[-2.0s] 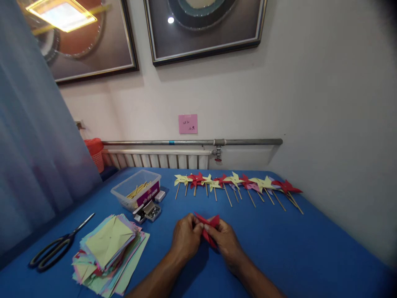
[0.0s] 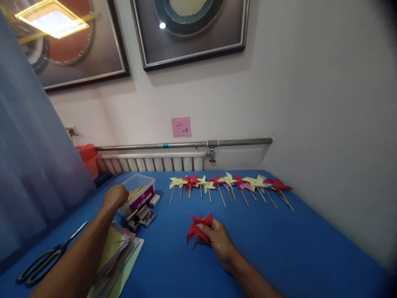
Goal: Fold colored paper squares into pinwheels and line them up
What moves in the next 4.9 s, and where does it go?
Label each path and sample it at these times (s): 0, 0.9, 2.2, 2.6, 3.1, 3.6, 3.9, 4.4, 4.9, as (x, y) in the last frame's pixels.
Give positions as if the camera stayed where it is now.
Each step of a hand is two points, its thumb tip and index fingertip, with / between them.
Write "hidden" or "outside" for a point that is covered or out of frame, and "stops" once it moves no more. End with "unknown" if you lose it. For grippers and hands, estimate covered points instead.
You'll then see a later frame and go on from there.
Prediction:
red paper pinwheel: (200, 228) (202, 226) (206, 221) stops
right hand: (196, 223)/(198, 224) (199, 221)/(200, 221) (202, 217)/(205, 218) stops

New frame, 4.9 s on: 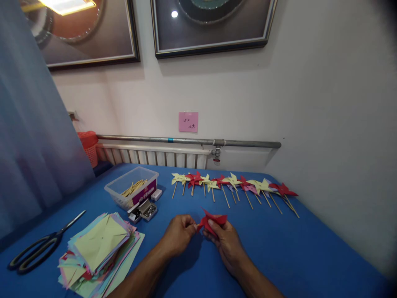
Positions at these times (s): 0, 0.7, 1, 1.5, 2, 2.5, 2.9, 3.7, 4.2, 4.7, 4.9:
left hand: (198, 225)/(194, 231) (197, 227)/(196, 232) (196, 227)/(196, 232) (197, 226)/(195, 232) (197, 227)/(196, 233) (200, 227)/(198, 234) (200, 229)/(199, 236) stops

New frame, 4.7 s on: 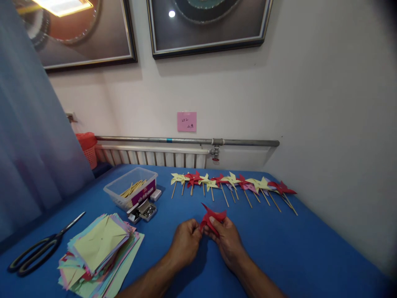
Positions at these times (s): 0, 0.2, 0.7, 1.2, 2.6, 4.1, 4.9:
red paper pinwheel: (212, 219) (212, 219) (212, 219) (213, 219) (219, 215) (194, 196) (229, 181)
thin wooden stick: hidden hidden hidden hidden (207, 230) (197, 217) (234, 196)
left hand: (201, 227)/(199, 235) (201, 228)/(199, 236) (201, 228)/(199, 236) (202, 228)/(199, 236) (201, 236)/(200, 243) (201, 225)/(196, 232) (202, 229)/(197, 235)
right hand: (208, 215)/(210, 215) (209, 215)/(210, 215) (209, 215)/(210, 216) (209, 215)/(211, 216) (215, 210)/(219, 211) (200, 235)/(199, 234) (236, 205)/(234, 208)

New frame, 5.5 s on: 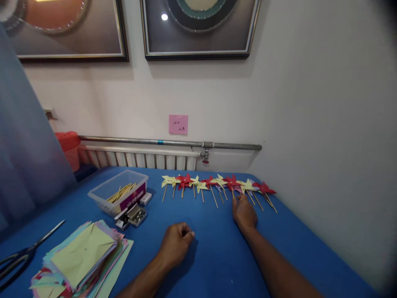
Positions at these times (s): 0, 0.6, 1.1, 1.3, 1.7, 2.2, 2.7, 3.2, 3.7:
pale yellow paper square: (82, 253) (82, 253) (82, 253) (82, 253) (82, 253) (86, 252) (84, 245) (188, 214) (191, 222)
left hand: (192, 233)/(190, 239) (184, 230)/(186, 236) (182, 232)/(182, 236) (152, 226)/(153, 231) (78, 242)/(69, 236) (68, 244)/(72, 242) (83, 228)/(82, 230) (180, 202)/(174, 202) (187, 214)/(180, 216)
right hand: (234, 199)/(236, 199) (185, 229)/(187, 244) (183, 230)/(187, 245) (181, 231)/(189, 247) (181, 231)/(189, 245) (180, 231)/(189, 246) (181, 231)/(189, 245) (198, 215)/(189, 218) (196, 215)/(192, 210)

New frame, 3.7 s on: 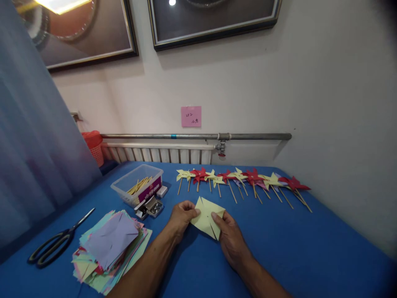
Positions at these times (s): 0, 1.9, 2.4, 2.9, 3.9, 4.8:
pale yellow paper square: (208, 218) (211, 221) (214, 226) (218, 232) (208, 230) (208, 236)
right hand: (213, 211)/(208, 206) (210, 222)/(208, 222) unknown

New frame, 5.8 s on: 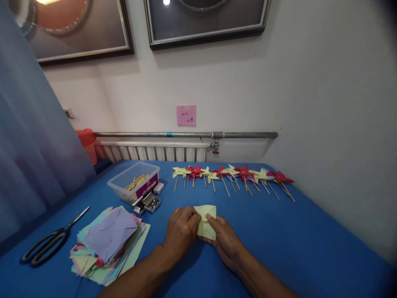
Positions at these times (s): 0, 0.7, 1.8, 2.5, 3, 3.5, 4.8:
right hand: (205, 212)/(199, 212) (202, 214)/(201, 211) (202, 215)/(200, 212) (208, 213)/(199, 216) (206, 208)/(201, 206) (214, 203)/(207, 203) (199, 215)/(200, 219)

